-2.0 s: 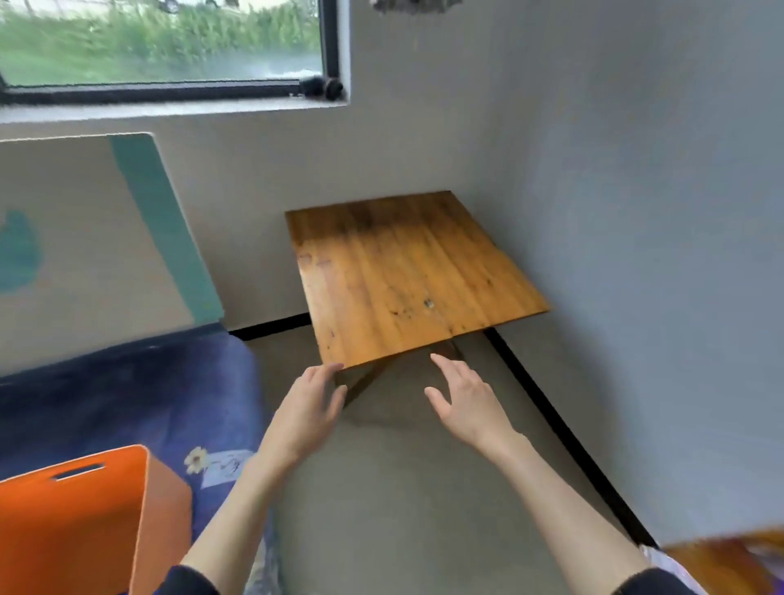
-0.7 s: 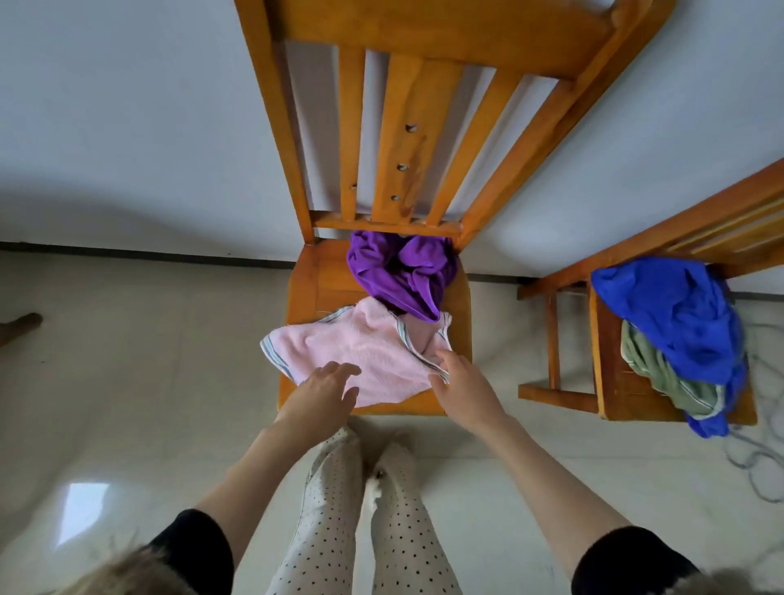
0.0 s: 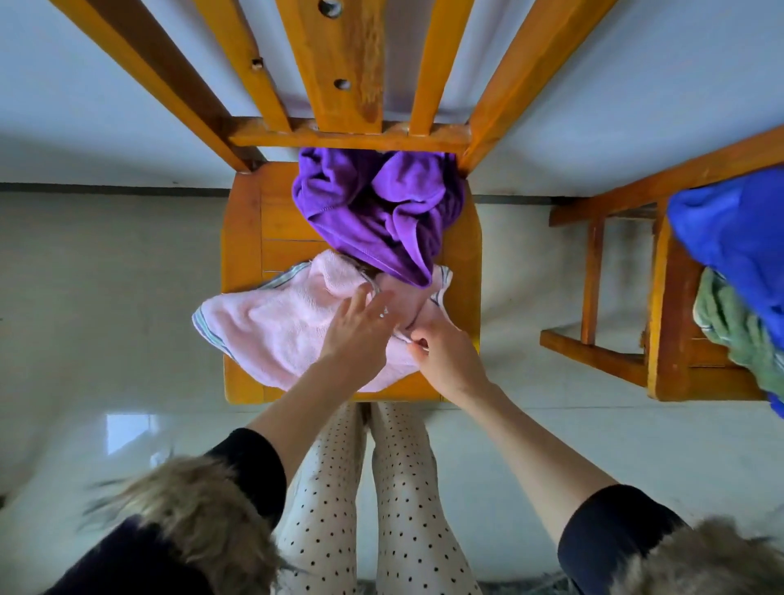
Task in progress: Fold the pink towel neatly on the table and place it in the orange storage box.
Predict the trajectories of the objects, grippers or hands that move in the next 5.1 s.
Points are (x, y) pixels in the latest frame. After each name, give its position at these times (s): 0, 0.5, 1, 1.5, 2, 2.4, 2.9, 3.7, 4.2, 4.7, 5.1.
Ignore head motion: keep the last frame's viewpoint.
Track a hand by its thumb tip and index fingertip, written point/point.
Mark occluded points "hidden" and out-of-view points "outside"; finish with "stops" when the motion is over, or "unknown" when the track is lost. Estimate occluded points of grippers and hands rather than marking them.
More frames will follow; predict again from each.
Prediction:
pink towel with striped border: (321, 325) (332, 368) (15, 590) hidden hidden outside outside outside outside outside outside
left hand: (378, 324)/(398, 300) (300, 401)/(298, 398) unknown
right hand: (403, 334)/(408, 340) (358, 396)/(376, 403) unknown

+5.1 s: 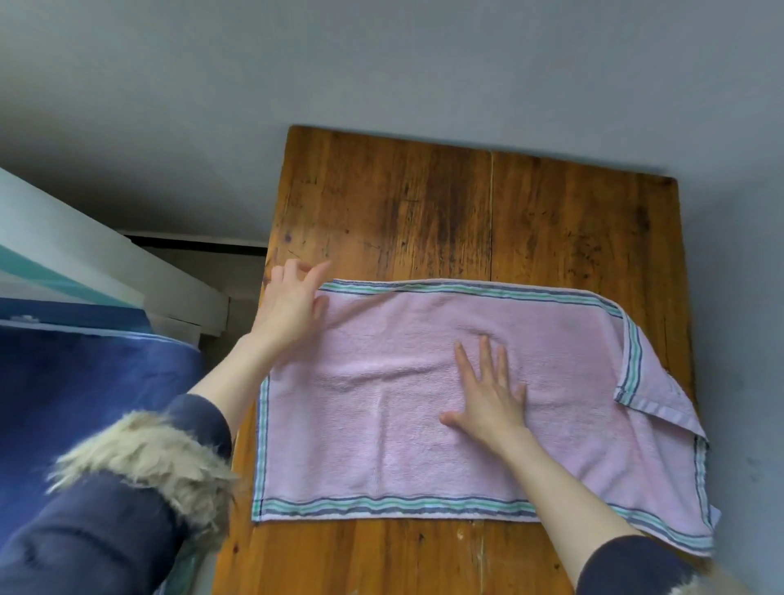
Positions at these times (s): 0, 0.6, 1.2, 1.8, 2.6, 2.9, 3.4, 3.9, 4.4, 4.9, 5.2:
pink towel with striped border: (459, 402) (456, 398) (461, 398) (455, 397) (502, 390) (526, 395) (544, 398) (557, 401) (519, 403) (506, 407) (493, 425)
left hand: (316, 296)/(324, 266) (302, 257)/(292, 253) (351, 343)/(330, 285) (529, 403)/(528, 360) (626, 394)/(636, 339) (620, 397)/(632, 338) (624, 395)/(630, 350) (673, 431)/(668, 449) (651, 447)/(657, 463) (628, 460)/(624, 472) (534, 481)/(535, 499)
right hand: (440, 414)/(462, 340) (438, 414)/(463, 336) (438, 414)/(459, 336) (643, 407)/(656, 376) (685, 334)/(686, 349) (694, 384)/(699, 398) (718, 465)/(712, 477) (764, 425)/(677, 438) (719, 335)/(711, 336) (714, 320)/(710, 321) (655, 321)/(651, 322)

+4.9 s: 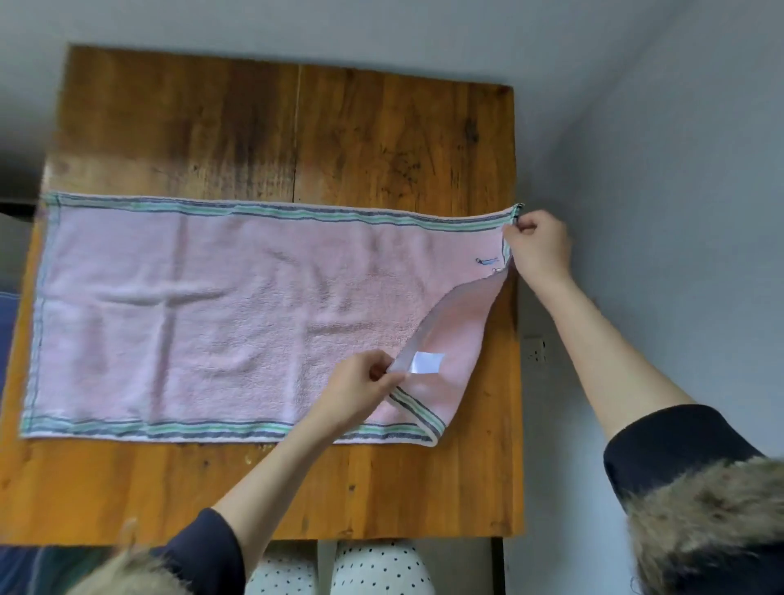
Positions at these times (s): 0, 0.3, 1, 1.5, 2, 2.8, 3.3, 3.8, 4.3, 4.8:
pink towel with striped border: (263, 321) (203, 331) (57, 357) (158, 315) (223, 350) (240, 393) (218, 395) (231, 382) (240, 383) (190, 394)
left hand: (401, 371)/(394, 383) (269, 391)/(269, 409) outside (32, 411)/(36, 400) (69, 345)/(76, 331) (102, 325)/(108, 329) (69, 332)/(89, 336) (74, 309)/(82, 314) (108, 306)/(109, 315) (35, 291)/(31, 296)
right hand: (508, 224)/(508, 227) (383, 211)/(386, 215) (7, 165)/(7, 181) (172, 274)/(173, 238) (259, 329)/(279, 282) (312, 256)/(327, 254) (325, 246)/(330, 250) (303, 225)/(306, 227) (293, 229)/(296, 228) (321, 244)/(321, 247)

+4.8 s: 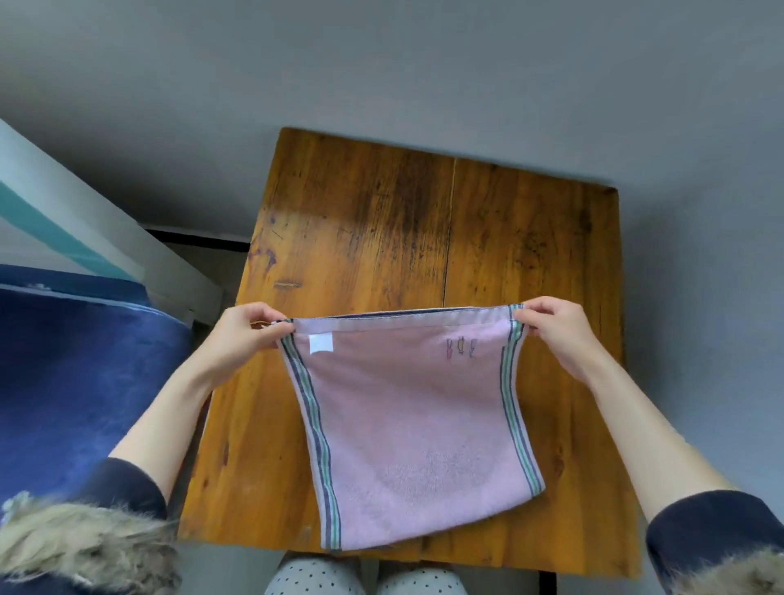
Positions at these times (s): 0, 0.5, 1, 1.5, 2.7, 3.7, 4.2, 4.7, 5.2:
pink towel with striped border: (414, 420) (492, 244) (536, 245) (481, 249) (510, 164) (439, 389) (439, 355) (434, 353) (431, 353)
left hand: (293, 324)/(289, 327) (217, 118)/(229, 123) outside (155, 33)/outside (243, 37)/(257, 10) (324, 375)/(328, 371) (346, 283)/(346, 285) (340, 281)/(330, 269) (401, 341)/(399, 308)
right hand: (512, 309)/(507, 311) (749, 187)/outside outside outside/(762, 95) (771, 120)/(781, 108) (556, 395)/(550, 389) (545, 318)/(540, 317) (536, 307)/(536, 308) (466, 344)/(480, 315)

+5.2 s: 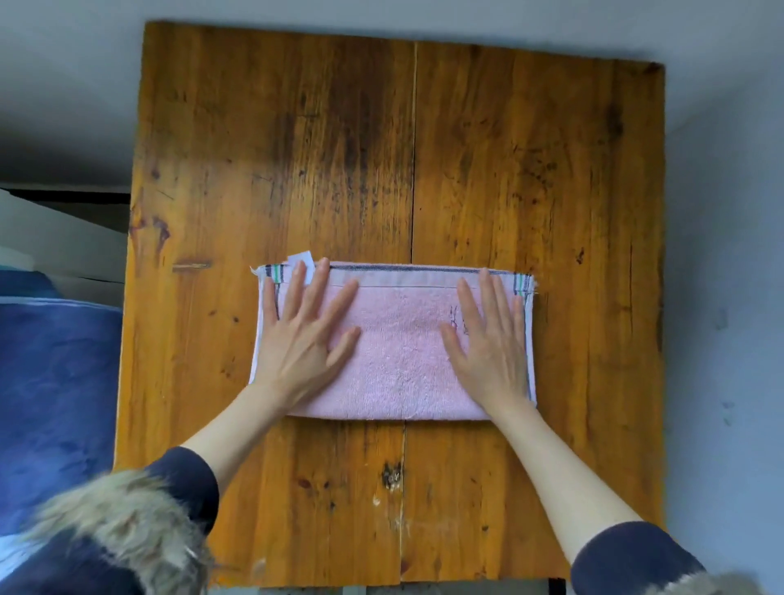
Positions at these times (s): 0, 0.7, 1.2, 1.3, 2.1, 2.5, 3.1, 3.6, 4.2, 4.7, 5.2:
pink towel with striped border: (394, 343) (394, 343) (389, 344) (377, 339) (441, 342) (439, 328) (445, 330) (440, 325) (438, 323) (450, 331) (450, 331)
left hand: (355, 328)/(351, 281) (258, 325)/(232, 299) (263, 324)/(257, 327) (250, 312)/(244, 313) (421, 304)/(418, 295) (472, 312)/(466, 289) (471, 343)/(487, 325) (471, 380)/(460, 326) (459, 370)/(458, 324) (459, 352)/(458, 302) (454, 323)/(453, 275)
right hand: (445, 322)/(463, 280) (414, 343)/(424, 296) (379, 344)/(394, 301) (367, 338)/(384, 294) (495, 386)/(483, 362) (504, 392)/(491, 369) (523, 296)/(505, 310) (509, 292)/(507, 290) (495, 380)/(499, 361) (495, 335)/(495, 290) (482, 311)/(491, 270)

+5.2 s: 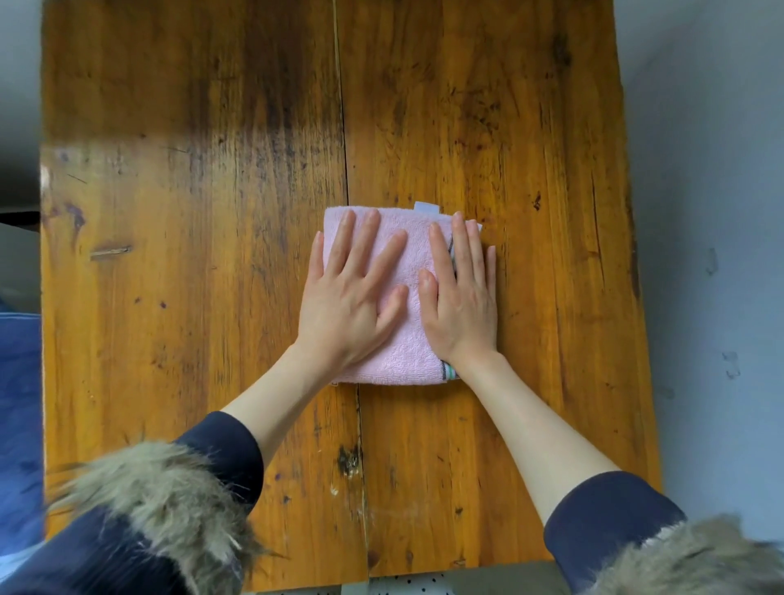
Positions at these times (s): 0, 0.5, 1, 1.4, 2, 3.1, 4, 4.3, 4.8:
pink towel with striped border: (398, 296) (398, 296) (394, 295) (395, 299) (323, 376) outside outside outside outside
left hand: (400, 286)/(395, 234) (357, 282)/(348, 235) (299, 311)/(331, 275) (336, 295)/(338, 273) (261, 408)/(262, 382) outside outside outside outside
right hand: (429, 269)/(436, 225) (456, 279)/(468, 247) (452, 288)/(450, 308) (452, 289)/(445, 283) (357, 336)/(355, 320) outside outside outside outside

